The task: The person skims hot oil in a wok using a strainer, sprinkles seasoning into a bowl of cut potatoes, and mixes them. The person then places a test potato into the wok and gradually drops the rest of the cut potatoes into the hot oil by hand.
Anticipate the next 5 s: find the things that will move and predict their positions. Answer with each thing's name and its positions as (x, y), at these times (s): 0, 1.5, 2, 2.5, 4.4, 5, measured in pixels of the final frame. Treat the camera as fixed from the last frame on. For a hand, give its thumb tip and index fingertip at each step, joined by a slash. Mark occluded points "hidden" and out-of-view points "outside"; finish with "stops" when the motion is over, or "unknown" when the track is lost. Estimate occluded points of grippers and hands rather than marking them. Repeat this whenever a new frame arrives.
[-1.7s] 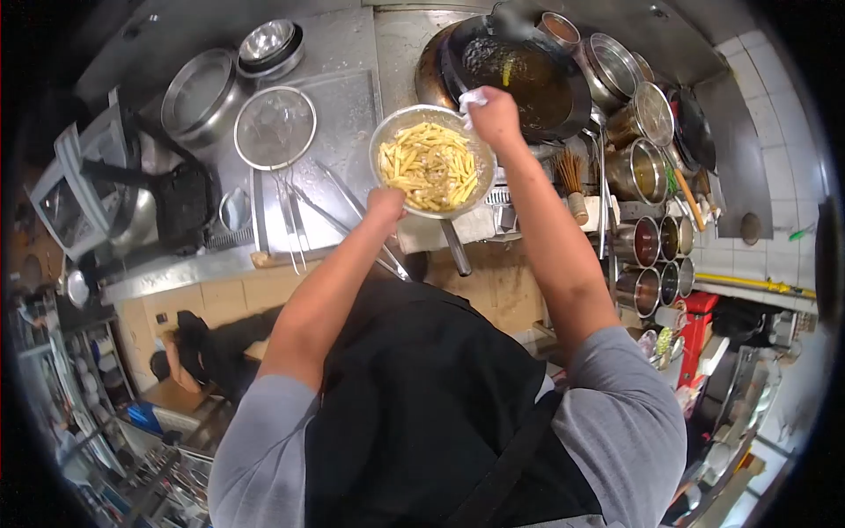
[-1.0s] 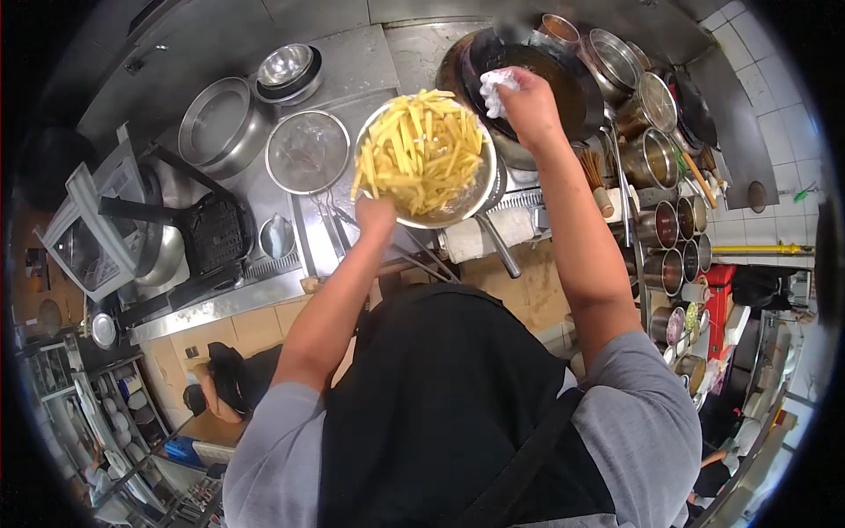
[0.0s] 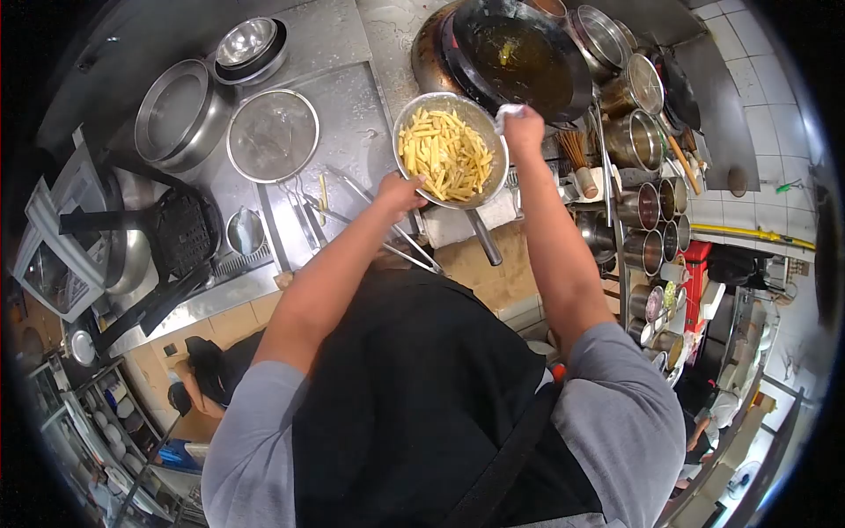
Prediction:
small white seasoning packet: (507, 116) (493, 139) (452, 111) (321, 32) hidden hidden
left hand: (423, 176)/(418, 176) (417, 185)/(409, 191) (364, 209)/(364, 207) (292, 264)/(294, 259) (256, 314)/(259, 312) (449, 300)/(441, 296)
right hand: (504, 114)/(506, 113) (500, 135)/(503, 132) (463, 109)/(460, 105) (317, 43)/(318, 36) (228, 68)/(226, 59) (523, 324)/(522, 320)

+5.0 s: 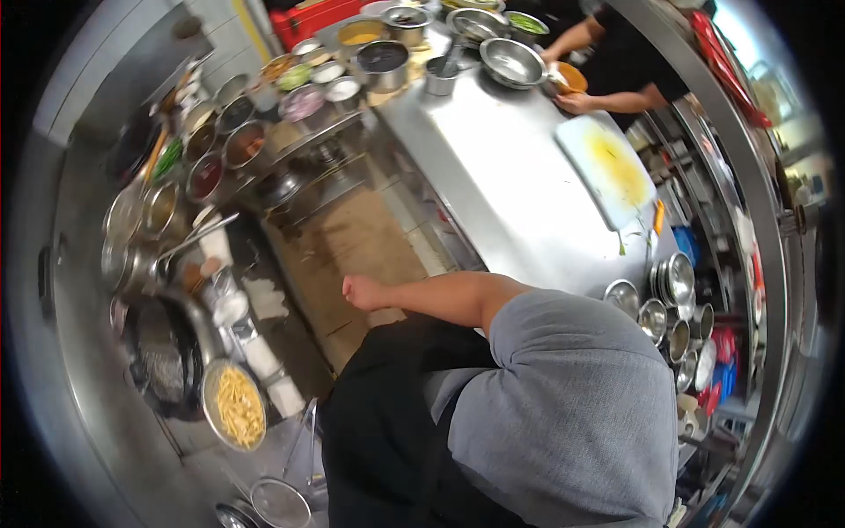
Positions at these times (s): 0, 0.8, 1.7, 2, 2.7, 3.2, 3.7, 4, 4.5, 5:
crumpled white cloth: (230, 308) (230, 308) (249, 296) (237, 302) (234, 311) stops
left hand: (321, 418)/(325, 417) (283, 332)/(290, 327) (264, 282)/(261, 279) (263, 282)/(268, 286) (270, 404)/(275, 405) (262, 398)/(264, 398) (356, 370)/(360, 367) (378, 334)/(378, 330) (381, 336)/(383, 332) (383, 344)/(387, 341)
right hand: (350, 297)/(347, 298) (361, 216)/(365, 215) (272, 271)/(276, 276) (258, 281)/(261, 291) (273, 251)/(270, 245) (233, 379)/(225, 389) (238, 403)/(236, 427) (250, 399)/(244, 426) (256, 409)/(256, 429) (237, 407)/(239, 422)

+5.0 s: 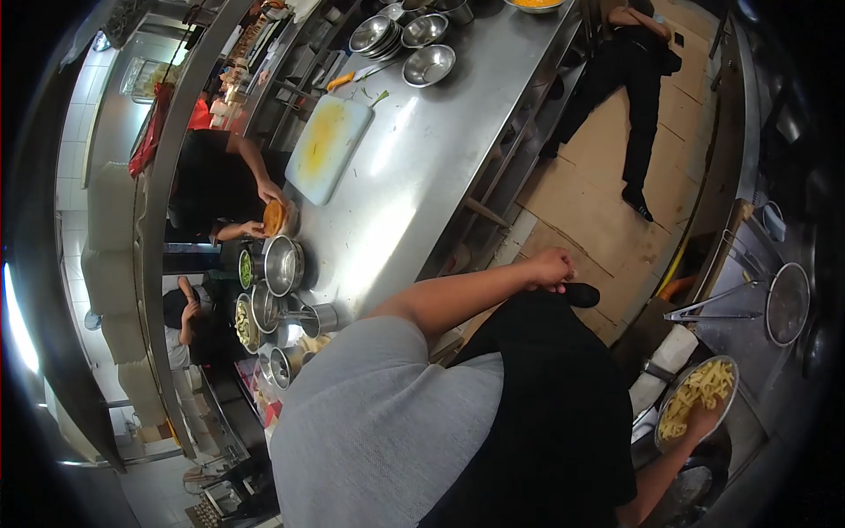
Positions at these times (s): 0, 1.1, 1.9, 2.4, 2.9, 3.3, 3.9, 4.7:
pair of potato strips: hidden hidden hidden (692, 409) (693, 425) (648, 517) outside outside
left hand: (575, 274)/(572, 271) (693, 311)/(692, 308) (655, 321)/(655, 317) (675, 345)/(675, 340) (677, 322)/(676, 317) (680, 313)/(679, 306) (671, 307)/(671, 299) (646, 296)/(642, 288)
right hand: (701, 401)/(716, 392) (697, 423)/(698, 422) (695, 427)/(699, 419) (690, 417)/(693, 415) (689, 427)/(693, 424) (647, 519)/(647, 522) outside outside

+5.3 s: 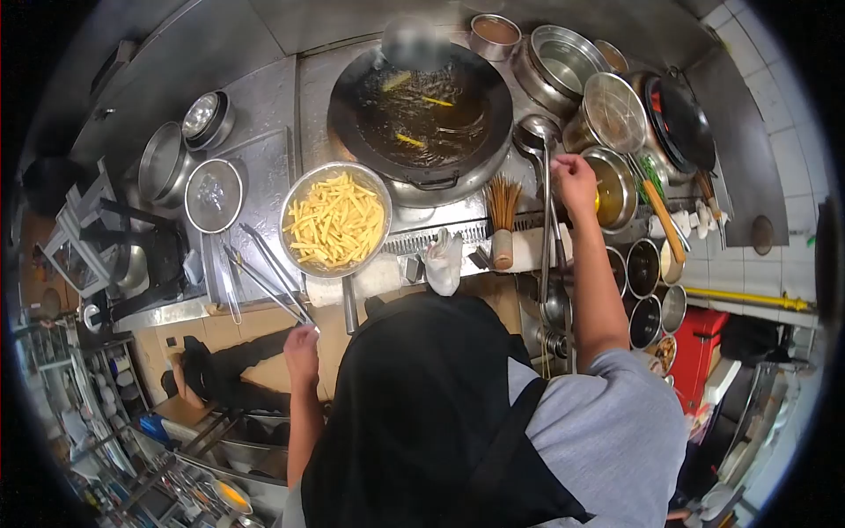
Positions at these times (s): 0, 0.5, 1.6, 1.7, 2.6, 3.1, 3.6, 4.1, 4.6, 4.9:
small bunch of potato strips: hidden hidden hidden hidden (335, 215) (333, 237) (344, 227) (317, 258) (327, 253) (324, 240)
left hand: (314, 332)/(314, 330) (324, 279)/(322, 284) (319, 281)/(316, 280) (312, 294)/(310, 292) (302, 333)/(301, 331) (310, 281)/(302, 272) (328, 232)/(328, 228) (309, 258)/(314, 254) (315, 258)/(315, 255) (314, 247)/(317, 237)
right hand: (553, 162)/(556, 159) (471, 240)/(472, 217) (326, 219)/(324, 204) (331, 216)/(324, 206) (337, 219)/(332, 215) (340, 240)/(331, 233) (351, 218)/(343, 216) (479, 152)/(479, 148) (426, 165)/(426, 160) (361, 205)/(356, 197)

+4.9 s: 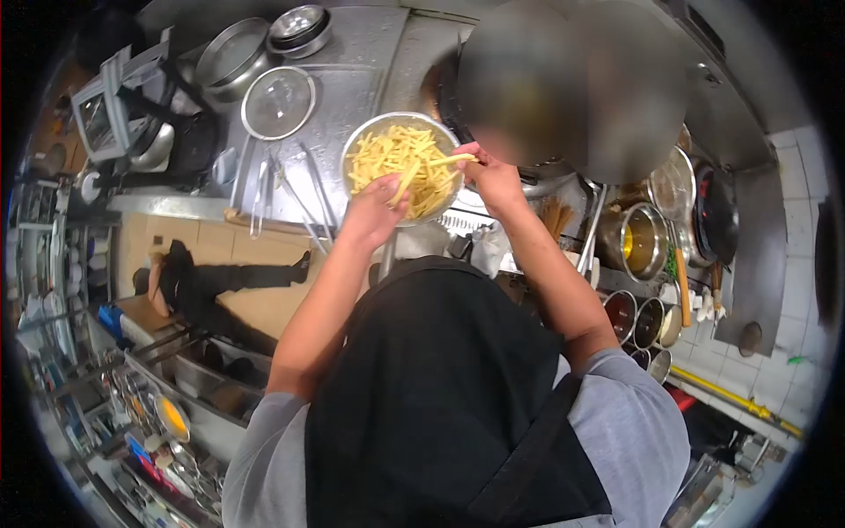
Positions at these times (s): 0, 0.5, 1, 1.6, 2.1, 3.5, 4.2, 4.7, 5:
small bunch of potato strips: (404, 182) (391, 201) (398, 215) (434, 210) (362, 224) hidden hidden hidden hidden
handful of potato strips: hidden hidden hidden hidden hidden hidden hidden (423, 164) (523, 108)
left hand: (392, 184)/(397, 177) (383, 201)/(383, 196) (387, 221)/(387, 213) (421, 221)/(417, 212) (365, 225)/(363, 221) (359, 225)/(359, 220) (374, 213)/(375, 212) (368, 214)/(375, 216) (304, 275)/(312, 272)
right hand: (461, 164)/(459, 155) (581, 172)/(582, 162) (582, 166)/(584, 161) (457, 218)/(461, 199) (473, 115)/(479, 111) (454, 80)/(456, 67) (400, 168)/(393, 161) (414, 157)/(414, 151) (522, 101)/(520, 94)

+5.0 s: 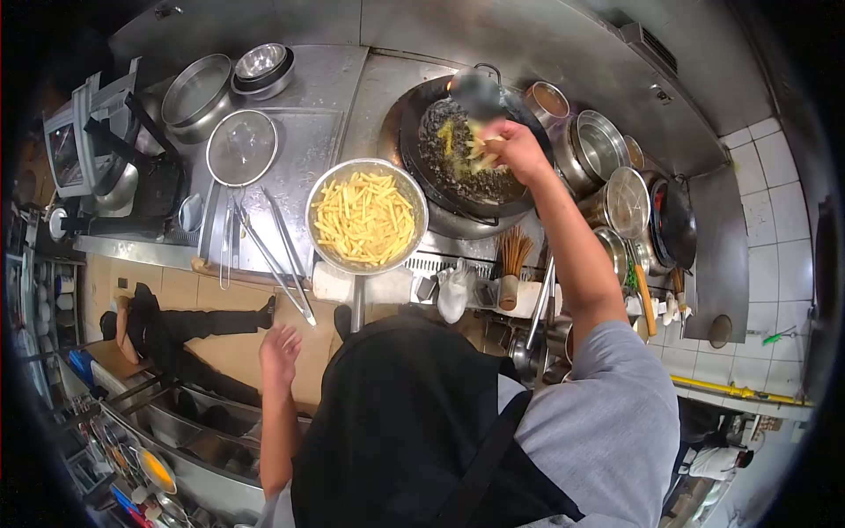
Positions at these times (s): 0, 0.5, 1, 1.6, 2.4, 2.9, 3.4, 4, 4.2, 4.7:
handful of potato strips: (483, 153) (462, 153) (462, 153) (462, 153) hidden hidden hidden hidden hidden hidden
handful of potato strips: hidden hidden hidden hidden (372, 206) (386, 208) (507, 155) (559, 89) (579, 114) (524, 189)
left hand: (277, 326)/(284, 322) (244, 354)/(247, 350) (252, 314)/(254, 310) (259, 373)/(257, 366) (278, 357)/(276, 350) (289, 331)/(286, 324) (291, 340)/(288, 333) (275, 363)/(275, 359) (267, 360)/(268, 355) (274, 349)/(272, 342)
right hand: (483, 146)/(480, 140) (518, 76)/(502, 66) (359, 66)/(353, 28) (362, 223)/(354, 205) (366, 211)/(367, 206) (384, 211)/(381, 204) (508, 154)/(511, 150) (563, 77)/(564, 77) (591, 97)/(586, 97) (534, 173)/(531, 171)

